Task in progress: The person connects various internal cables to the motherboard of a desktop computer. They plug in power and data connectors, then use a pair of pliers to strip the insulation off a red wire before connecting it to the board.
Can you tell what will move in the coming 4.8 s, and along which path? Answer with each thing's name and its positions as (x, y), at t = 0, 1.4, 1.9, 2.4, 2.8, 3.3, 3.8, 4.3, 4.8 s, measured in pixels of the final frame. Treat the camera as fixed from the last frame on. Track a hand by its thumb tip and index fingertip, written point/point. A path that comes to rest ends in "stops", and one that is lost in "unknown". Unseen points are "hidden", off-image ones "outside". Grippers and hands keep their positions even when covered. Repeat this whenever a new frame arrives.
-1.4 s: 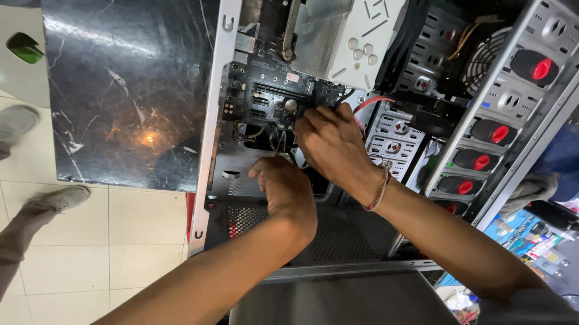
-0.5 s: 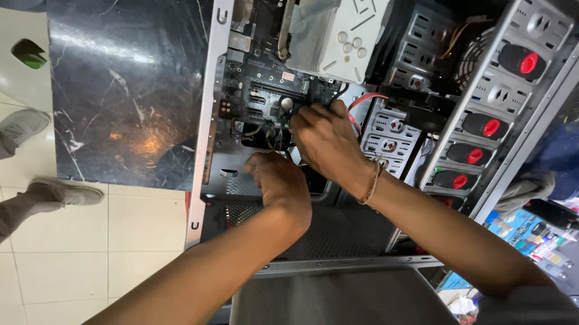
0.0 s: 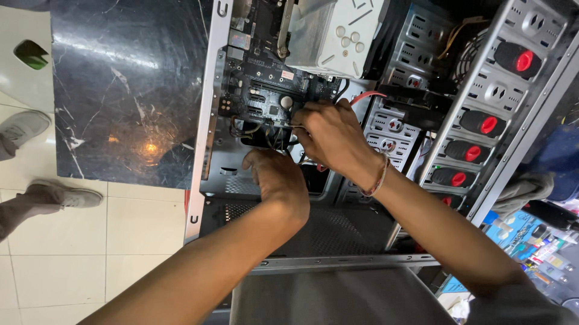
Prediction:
bundle of thin front-panel connector wires: (281, 138) (282, 138) (301, 148) (313, 147) (315, 150) (313, 153) stops
left hand: (279, 178)/(267, 179) (284, 171)/(278, 168) (310, 161)/(312, 158) (306, 149)/(324, 146) (300, 151)/(319, 143) (326, 162)/(335, 156) (323, 155)/(332, 158) (318, 153)/(331, 149) (320, 156)/(333, 152)
right hand: (298, 131)/(301, 135) (296, 130)/(301, 133) (333, 144)/(319, 138) (319, 168)/(324, 135) (314, 173)/(332, 142) (335, 143)/(326, 146) (337, 151)/(329, 127) (330, 154)/(329, 130) (331, 163)/(330, 135)

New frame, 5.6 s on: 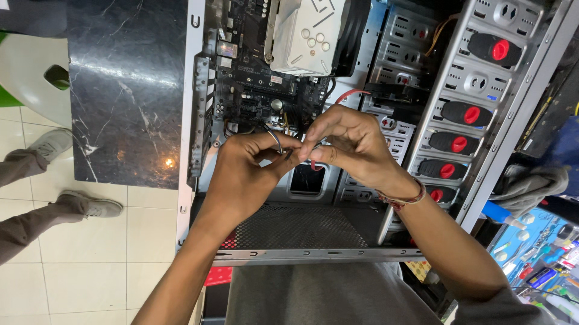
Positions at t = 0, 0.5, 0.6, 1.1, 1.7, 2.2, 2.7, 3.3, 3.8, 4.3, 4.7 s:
bundle of thin front-panel connector wires: (288, 143) (288, 143) (288, 143) (291, 142) (292, 145) (292, 146) (294, 151) (293, 155) (290, 151) stops
left hand: (302, 150)/(311, 143) (303, 151)/(310, 145) (301, 155)/(311, 147) (275, 121)/(292, 130) (280, 121)/(295, 140) (280, 121)/(296, 141) (282, 122)/(297, 141) (285, 121)/(299, 144) (299, 163)/(303, 166) (295, 157)/(295, 163) (294, 150)/(292, 159)
right hand: (306, 155)/(305, 138) (306, 154)/(306, 138) (308, 153)/(308, 137) (316, 147)/(317, 134) (313, 153)/(319, 146) (313, 154)/(318, 149) (310, 155)/(296, 158) (313, 179)/(293, 168) (311, 165)/(328, 149) (314, 162)/(305, 148) (310, 157)/(305, 150)

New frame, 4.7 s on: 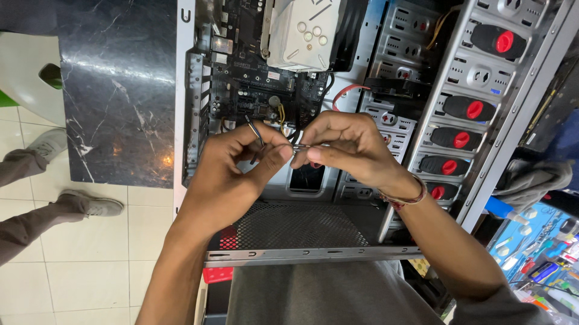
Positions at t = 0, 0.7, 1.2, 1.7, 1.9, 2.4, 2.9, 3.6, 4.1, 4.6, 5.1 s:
bundle of thin front-panel connector wires: (289, 146) (290, 147) (290, 140) (290, 137) (289, 138) (280, 143) (281, 148) (269, 147) stops
left hand: (291, 148)/(289, 157) (290, 142)/(290, 149) (284, 146)/(290, 146) (285, 145)/(290, 144) (286, 143)/(291, 144) (275, 173)/(269, 185) (304, 200)/(302, 207) (284, 184)/(283, 160) (286, 184)/(288, 157) (279, 186)/(283, 174) (282, 182)/(287, 148)
right hand: (307, 155)/(302, 148) (302, 154)/(294, 150) (299, 152)/(294, 146) (302, 142)/(299, 139) (301, 142)/(297, 139) (291, 125)/(290, 124) (283, 120)/(284, 119) (282, 125)/(289, 127) (279, 124)/(283, 126) (278, 124)/(283, 127) (280, 124)/(278, 123)

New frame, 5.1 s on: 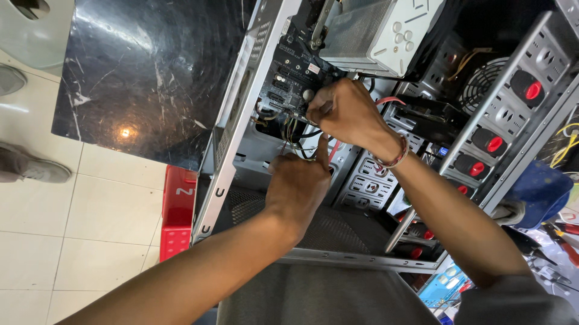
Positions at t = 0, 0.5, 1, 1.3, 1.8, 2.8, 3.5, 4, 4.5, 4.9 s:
left hand: (302, 178)/(314, 144) (299, 179)/(320, 141) (300, 176)/(320, 139) (301, 181)/(311, 153) (295, 182)/(309, 160) (295, 174)/(316, 140) (301, 173)/(308, 153) (307, 180)/(305, 156) (309, 173)/(308, 159) (303, 171)/(306, 161)

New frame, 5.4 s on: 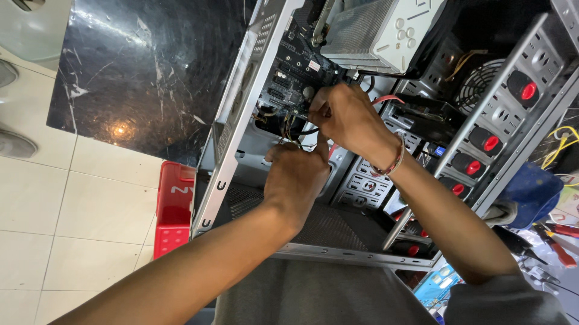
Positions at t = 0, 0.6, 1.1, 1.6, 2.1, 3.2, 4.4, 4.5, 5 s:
left hand: (302, 169)/(306, 151) (303, 172)/(312, 142) (298, 171)/(312, 136) (293, 174)/(313, 136) (288, 174)/(309, 143) (292, 173)/(306, 145) stops

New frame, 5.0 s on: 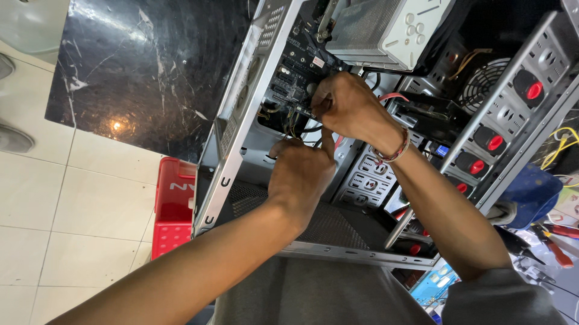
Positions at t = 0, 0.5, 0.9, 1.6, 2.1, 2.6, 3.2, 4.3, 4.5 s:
left hand: (295, 169)/(311, 145) (296, 167)/(311, 144) (300, 162)/(312, 141) (301, 168)/(305, 156) (297, 167)/(303, 164) (296, 164)/(304, 156) (301, 176)/(311, 137) (309, 173)/(320, 125) (294, 172)/(319, 124)
right hand: (325, 115)/(314, 109) (326, 117)/(316, 112) (323, 120)/(312, 115) (309, 117)/(309, 113) (310, 116)/(308, 116) (307, 114)/(310, 111) (316, 110)/(313, 111) (305, 114)/(308, 112) (306, 116)/(309, 111)

